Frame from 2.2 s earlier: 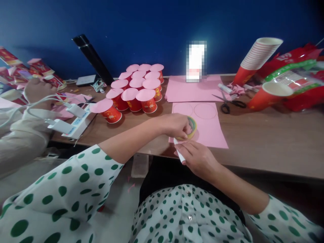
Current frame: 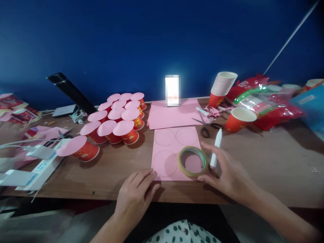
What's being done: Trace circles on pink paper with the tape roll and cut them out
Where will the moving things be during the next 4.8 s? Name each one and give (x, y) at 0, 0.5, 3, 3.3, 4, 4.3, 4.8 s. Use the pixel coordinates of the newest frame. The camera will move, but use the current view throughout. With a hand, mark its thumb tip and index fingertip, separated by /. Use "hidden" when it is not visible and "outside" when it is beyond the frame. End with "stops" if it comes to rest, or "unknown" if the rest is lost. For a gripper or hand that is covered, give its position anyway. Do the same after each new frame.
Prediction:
white marker pen: (216, 148) (211, 145) hidden (241, 162) (216, 151) (216, 151) (220, 149)
left hand: (156, 184)/(159, 174) (153, 190)/(157, 175) (151, 185)/(157, 174) stops
right hand: (203, 173)/(205, 146) (196, 172)/(199, 144) unknown

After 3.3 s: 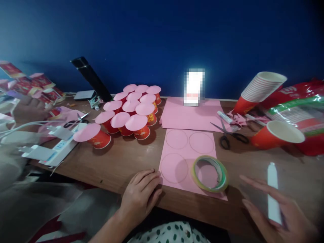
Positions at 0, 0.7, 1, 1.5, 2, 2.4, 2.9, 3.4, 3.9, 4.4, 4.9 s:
white marker pen: (273, 193) (241, 172) (241, 171) (248, 171) (273, 183) (280, 186) (245, 148) (185, 148) (185, 150) (194, 146) (216, 145)
left hand: (157, 189)/(162, 179) (157, 188)/(162, 179) (157, 188)/(161, 179) (157, 188)/(162, 179) (168, 192)/(175, 185) (219, 198)/(221, 183) (216, 192)/(215, 183) (216, 188)/(214, 190) (217, 189)/(215, 190) (216, 189)/(214, 188) (213, 188)/(217, 189)
right hand: (245, 200)/(248, 182) (210, 186)/(225, 162) (209, 185)/(223, 163) (217, 188)/(234, 163) (251, 190)/(252, 172) (264, 196)/(257, 176) (238, 147)/(230, 146) (181, 146)/(187, 151) (181, 149)/(186, 154) (191, 143)/(198, 150) (216, 142)/(216, 148)

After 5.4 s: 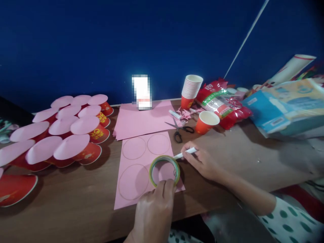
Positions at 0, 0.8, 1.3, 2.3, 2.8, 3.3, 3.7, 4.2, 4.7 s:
white marker pen: (185, 153) (201, 186) (219, 207) (141, 207) (138, 204) (138, 204) (144, 207) (163, 218) (186, 212)
left hand: (168, 189)/(171, 184) (173, 187)/(170, 181) (173, 185)/(170, 185) (176, 183)/(177, 177) unknown
right hand: (185, 152)/(184, 156) (204, 189)/(198, 188) (219, 210)/(215, 208) (144, 212)/(141, 197) (142, 202)/(142, 192) (142, 202)/(144, 194) (146, 213)/(144, 198) (168, 225)/(157, 213) (186, 216)/(179, 209)

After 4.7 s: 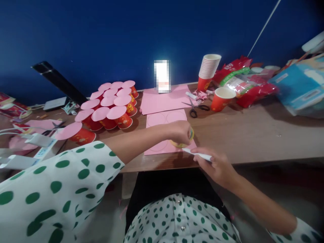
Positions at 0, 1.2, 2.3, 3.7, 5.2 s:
yellow-green tape roll: (182, 138) (182, 138) (157, 119) (240, 113) (240, 113)
white marker pen: (197, 155) (214, 142) (245, 136) (260, 103) (206, 106)
left hand: (189, 143)/(186, 144) (191, 143)/(186, 143) (152, 131)/(154, 126) (155, 153)/(163, 144) (147, 133)/(151, 128)
right hand: (198, 157)/(192, 152) (211, 142)/(206, 141) (233, 136)/(230, 133) (245, 122)/(238, 113) (213, 112)/(215, 112)

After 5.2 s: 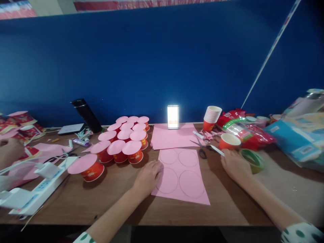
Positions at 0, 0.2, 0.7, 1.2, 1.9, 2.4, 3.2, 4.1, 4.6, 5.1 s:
pink paper sheet with traced circles: (180, 172) (178, 181) (167, 188) (167, 186) (174, 185) stops
single red paper cup: (228, 142) (228, 142) (228, 142) (228, 142) (228, 142) (228, 142) (231, 140) (237, 139) (237, 138) (239, 136)
left hand: (159, 172)/(163, 166) (155, 175)/(162, 167) (147, 185)/(151, 172) (146, 200)/(149, 186) (145, 192)/(144, 181) (150, 189)/(149, 181) (151, 184)/(150, 178) stops
right hand: (223, 156)/(224, 155) (222, 154)/(223, 154) (221, 155)/(222, 152) (205, 156)/(203, 150) (204, 153)/(201, 150) (204, 153)/(201, 150) (225, 139)/(237, 125) (233, 142)/(240, 128) (232, 139)/(242, 125) (194, 162)/(194, 155)

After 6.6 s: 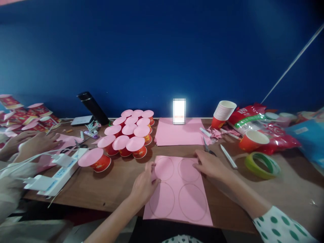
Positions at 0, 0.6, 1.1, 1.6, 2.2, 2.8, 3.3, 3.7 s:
pink paper sheet with traced circles: (177, 186) (181, 179) (176, 167) (173, 161) (169, 150) (172, 143) (176, 147) (177, 147)
black-handled scissors: (207, 148) (207, 148) (207, 153) (208, 154) (214, 162) (196, 187) (193, 182) (195, 180)
left hand: (156, 179)/(155, 165) (163, 169)/(166, 168) (162, 166)/(161, 170) (159, 159)/(161, 161) (155, 150)/(155, 149) (157, 144)/(158, 146) (160, 148)/(161, 151) (161, 147)/(162, 152)
right hand: (196, 163)/(195, 158) (197, 154)/(198, 154) (204, 144)/(206, 147) (208, 158)/(211, 156) (216, 169)/(208, 161) (195, 202)/(188, 192) (191, 193)/(186, 185) (193, 187)/(188, 182)

